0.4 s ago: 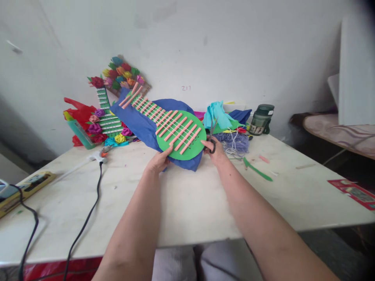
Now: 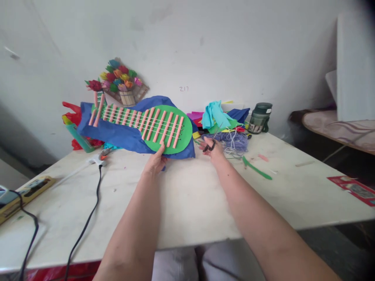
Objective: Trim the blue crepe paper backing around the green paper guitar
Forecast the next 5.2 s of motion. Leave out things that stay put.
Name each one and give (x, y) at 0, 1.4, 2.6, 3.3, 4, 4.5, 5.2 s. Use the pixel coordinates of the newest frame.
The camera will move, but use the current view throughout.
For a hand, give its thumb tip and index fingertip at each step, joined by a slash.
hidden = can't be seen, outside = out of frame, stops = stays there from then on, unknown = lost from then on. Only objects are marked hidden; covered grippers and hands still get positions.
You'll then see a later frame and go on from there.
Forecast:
green paper guitar with blue crepe backing: (146, 123) (122, 133) (130, 135) (131, 135) (133, 136) (135, 136) (137, 137)
black-handled scissors: (203, 144) (185, 153) stops
left hand: (165, 143)/(163, 138) (154, 139)/(152, 134) (161, 141)/(167, 138) (162, 141)/(171, 141) (163, 141)/(167, 138) stops
right hand: (204, 137)/(207, 139) (179, 145)/(180, 153) (175, 147)/(179, 155) (174, 149)/(179, 156) (175, 147)/(180, 156) stops

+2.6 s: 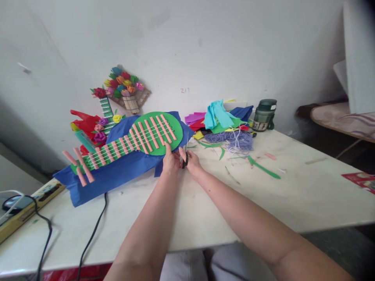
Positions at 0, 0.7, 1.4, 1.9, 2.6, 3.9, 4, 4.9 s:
green paper guitar with blue crepe backing: (134, 139) (135, 139) (137, 140) (138, 139) (141, 140) (145, 141) (145, 141) (147, 137)
right hand: (178, 149)/(183, 157) (177, 150)/(182, 157) (178, 149)/(184, 157) (180, 149)/(185, 156) (180, 148)/(186, 155) (182, 148)/(188, 156) stops

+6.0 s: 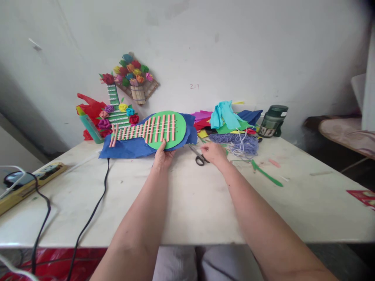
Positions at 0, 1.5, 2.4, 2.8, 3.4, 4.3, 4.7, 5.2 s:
green paper guitar with blue crepe backing: (148, 130) (163, 125) (146, 128) (148, 129) (153, 128) stops
black-handled scissors: (199, 156) (199, 156) (205, 154) (206, 142) (204, 144) (202, 145) (203, 142) (205, 142)
left hand: (165, 140)/(164, 136) (176, 142)/(175, 136) (166, 140)/(162, 136) (165, 141)/(163, 136) (167, 141)/(166, 137) stops
right hand: (201, 152)/(199, 151) (196, 140)/(193, 144) (209, 157)/(207, 155) (204, 139)/(202, 144) (205, 139)/(198, 149) (199, 139)/(196, 147) (196, 139)/(197, 147) (199, 138)/(198, 146)

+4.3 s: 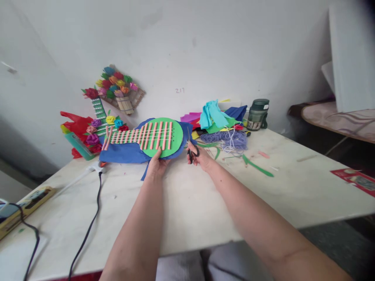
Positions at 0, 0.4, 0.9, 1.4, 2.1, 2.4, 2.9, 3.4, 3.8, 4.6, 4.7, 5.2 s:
green paper guitar with blue crepe backing: (144, 137) (143, 136) (145, 136) (148, 135) (148, 135) (152, 134) (152, 134) (150, 135) (152, 133) (155, 134) (154, 134) (146, 133)
black-handled scissors: (190, 148) (190, 145) (193, 145) (194, 145) (196, 143) (199, 144) (198, 144) (199, 143) (202, 147) stops
right hand: (188, 142)/(187, 150) (185, 143)/(188, 150) (188, 142)/(189, 149) (190, 141)/(191, 148) (192, 141)/(193, 148) (196, 139)/(195, 147) (194, 140)/(196, 148) (192, 142)/(198, 148) (198, 141)/(198, 148) (198, 140)/(200, 147) (197, 140)/(200, 147) (205, 147)/(203, 152)

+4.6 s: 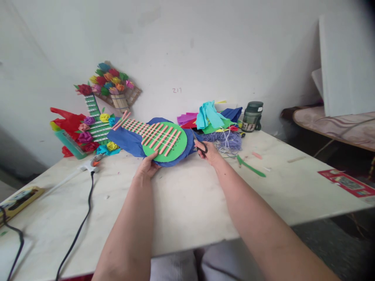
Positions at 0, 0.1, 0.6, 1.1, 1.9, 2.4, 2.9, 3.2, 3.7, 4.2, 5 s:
green paper guitar with blue crepe backing: (150, 133) (150, 133) (141, 132) (163, 131) (176, 135) (180, 135) (179, 130) (178, 129) (155, 123) (148, 124) (152, 125)
black-handled scissors: (199, 144) (199, 144) (199, 146) (206, 139) (209, 135) (206, 136) (203, 135) (203, 134) (197, 139) (191, 160) (192, 154)
left hand: (160, 152)/(157, 145) (159, 152)/(157, 145) (156, 150)/(153, 143) (168, 155)/(167, 146) (172, 159)/(173, 148) (169, 151)/(168, 147) (172, 154)/(173, 151) (175, 154)/(175, 148) (162, 150)/(157, 143) (156, 147)/(152, 142) (160, 148)/(153, 142)
right hand: (194, 140)/(196, 147) (193, 140)/(196, 147) (201, 147)/(199, 152) (197, 142)/(203, 138) (200, 140)/(205, 138) (196, 141)/(202, 138) (195, 140)/(199, 136) (195, 139)/(200, 134) (192, 141)/(193, 143) (189, 163)/(190, 167) (183, 153)/(188, 157)

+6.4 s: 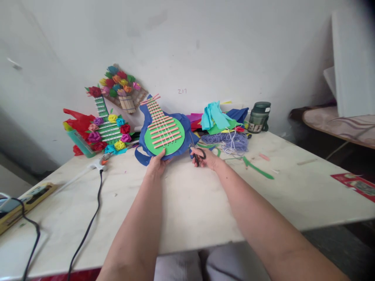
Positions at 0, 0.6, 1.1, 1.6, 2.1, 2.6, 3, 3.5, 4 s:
green paper guitar with blue crepe backing: (161, 126) (160, 126) (158, 127) (164, 126) (164, 126) (163, 126) (170, 126) (167, 126) (170, 126)
black-handled scissors: (195, 150) (194, 149) (196, 147) (197, 147) (198, 146) (197, 145) (200, 145) (201, 144) (203, 146)
right hand: (191, 147)/(192, 154) (189, 145)/(191, 153) (189, 146)/(193, 152) (196, 143)/(194, 152) (194, 142)/(194, 150) (193, 143)/(195, 147) (196, 141)/(198, 150) (195, 142)/(199, 147) (201, 139)/(199, 147)

